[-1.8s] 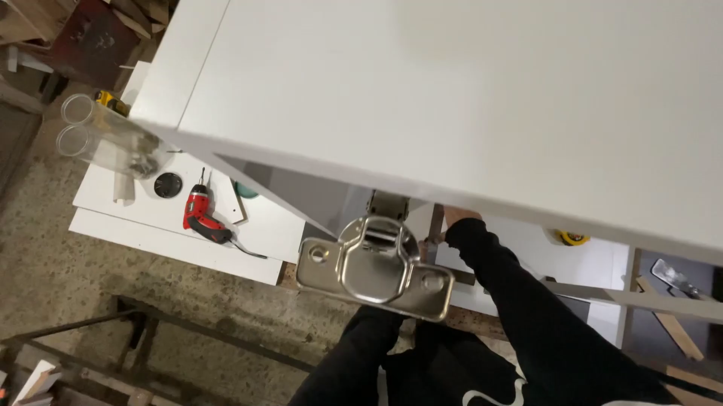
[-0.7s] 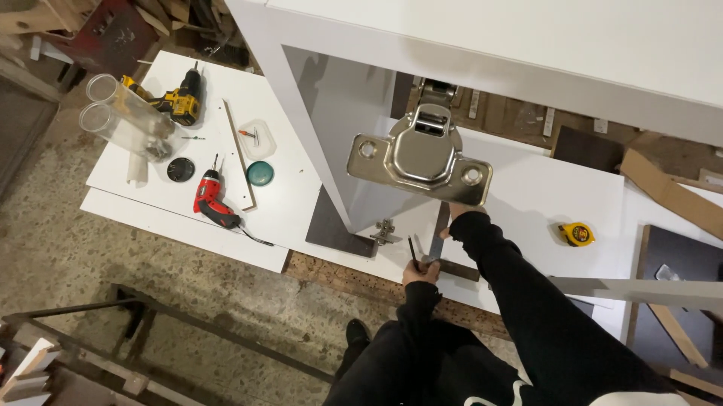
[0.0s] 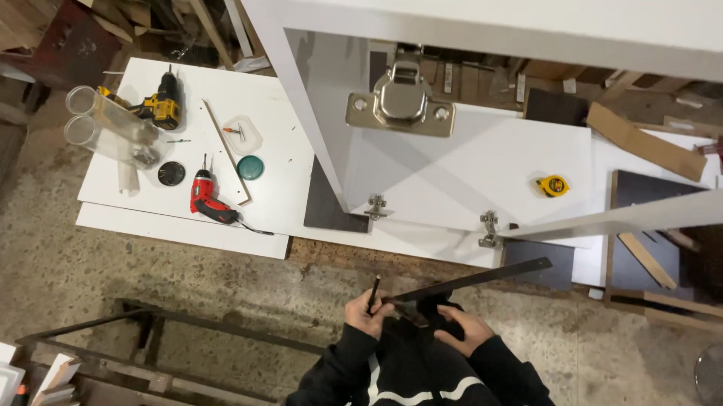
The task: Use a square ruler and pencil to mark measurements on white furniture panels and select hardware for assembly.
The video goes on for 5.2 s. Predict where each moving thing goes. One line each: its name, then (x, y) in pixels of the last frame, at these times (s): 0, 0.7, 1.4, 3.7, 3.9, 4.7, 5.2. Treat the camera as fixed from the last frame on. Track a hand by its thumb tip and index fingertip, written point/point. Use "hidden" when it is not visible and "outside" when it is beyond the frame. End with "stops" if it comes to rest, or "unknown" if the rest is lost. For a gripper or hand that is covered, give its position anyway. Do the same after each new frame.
metal try square with dark handle: (461, 283) (408, 290) (451, 329) (415, 141) (412, 144) (409, 124) (405, 128)
black pencil with green end: (373, 294) (360, 318) (438, 331) hidden hidden (405, 193) (410, 189)
left hand: (392, 302)/(383, 299) (348, 321)/(347, 318) (421, 331)/(429, 323) (411, 98)/(423, 89) (418, 108)/(418, 87) (413, 91)/(412, 74) (431, 72)/(423, 71)
right hand: (440, 328)/(446, 296) (439, 355)/(445, 328) (460, 333)/(462, 310) (451, 325)/(441, 320) (446, 290)/(445, 279) (398, 180)/(402, 177) (400, 176)/(410, 174)

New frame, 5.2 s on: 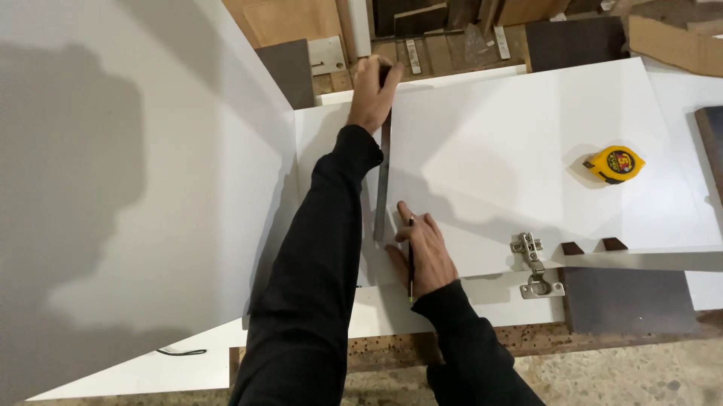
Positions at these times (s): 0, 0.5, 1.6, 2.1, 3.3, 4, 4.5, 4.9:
metal try square with dark handle: (384, 156) (386, 143) (392, 132) stops
black pencil with green end: (410, 259) (407, 253) (407, 252) (414, 245) (419, 234) (420, 234) (465, 227) (464, 224)
left hand: (401, 67)/(389, 67) (377, 70)/(383, 62) (392, 89)/(381, 56) (398, 135)/(381, 53) (394, 136)/(381, 51) (395, 136)/(385, 51) (392, 134)/(385, 49) (390, 130)/(383, 46)
right hand: (389, 243)/(404, 236) (387, 232)/(402, 229) (386, 234)/(397, 232) (400, 219)/(410, 218) (418, 216)/(418, 210) (418, 215)/(420, 213) (450, 210)/(449, 192) (459, 210)/(460, 188)

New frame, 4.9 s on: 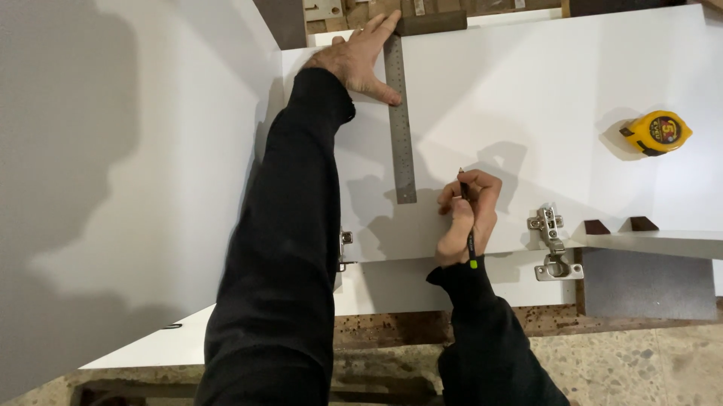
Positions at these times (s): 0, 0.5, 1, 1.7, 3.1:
black pencil with green end: (468, 219) (424, 215) (424, 215) (424, 216) (435, 62)
right hand: (463, 203)/(465, 179) (413, 195)/(411, 189) (413, 196)/(408, 188) (413, 200)/(409, 189) (432, 60)/(429, 53)

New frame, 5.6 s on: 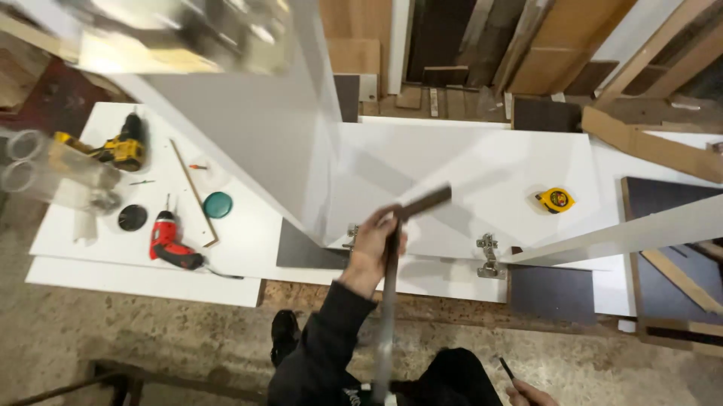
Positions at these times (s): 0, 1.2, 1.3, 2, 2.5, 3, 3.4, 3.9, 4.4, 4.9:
metal try square with dark handle: (390, 282) outside outside outside outside outside outside (720, 319) (629, 304) (608, 301)
black pencil with green end: (512, 378) outside outside outside outside outside outside outside (661, 320) (630, 310)
left hand: (383, 209)/(392, 199) outside outside outside outside outside (365, 381)/(365, 368) outside/(324, 397) outside/(328, 395) outside/(328, 399)
right hand: (534, 390)/(523, 377) outside outside outside outside outside outside (670, 324)/(687, 328) (609, 309)/(619, 309) (584, 307)/(597, 312)

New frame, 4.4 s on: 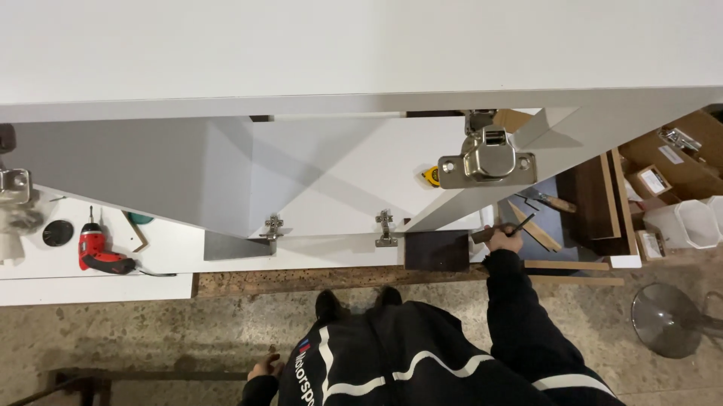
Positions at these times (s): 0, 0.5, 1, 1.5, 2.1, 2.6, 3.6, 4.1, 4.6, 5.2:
metal try square with dark handle: (497, 217) (485, 218) (480, 194) stops
black pencil with green end: (521, 224) (502, 222) (504, 217) (507, 222) stops
left hand: (285, 361)/(279, 351) (282, 368)/(280, 355) (278, 362)/(272, 349) (278, 386)/(272, 379) (287, 401)/(280, 396) (273, 398)/(267, 392) (201, 376)/(201, 369) (205, 400)/(203, 391) outside (219, 392)/(220, 380)
right hand: (498, 227)/(506, 226) (481, 231)/(493, 232) (501, 222)/(509, 232) (509, 233)/(526, 226) (507, 224)/(525, 226) (457, 246)/(475, 233) (330, 251)/(330, 212) (334, 242)/(320, 211) (334, 225)/(325, 211) (333, 226)/(325, 213)

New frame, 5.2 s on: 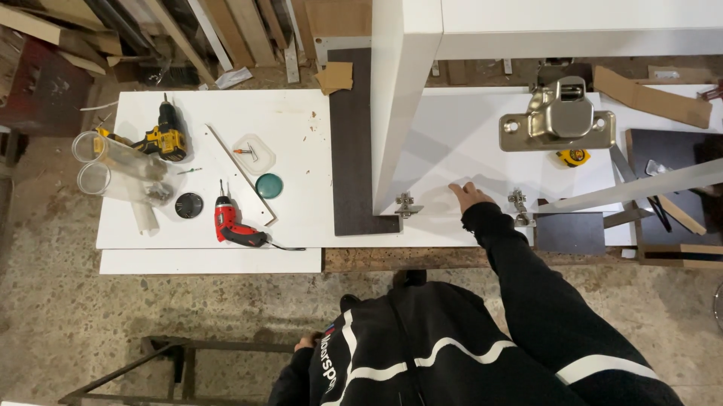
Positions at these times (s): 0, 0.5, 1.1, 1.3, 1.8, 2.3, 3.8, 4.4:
left hand: (329, 358)/(325, 348) (329, 338)/(326, 330) (331, 339)/(328, 329) stops

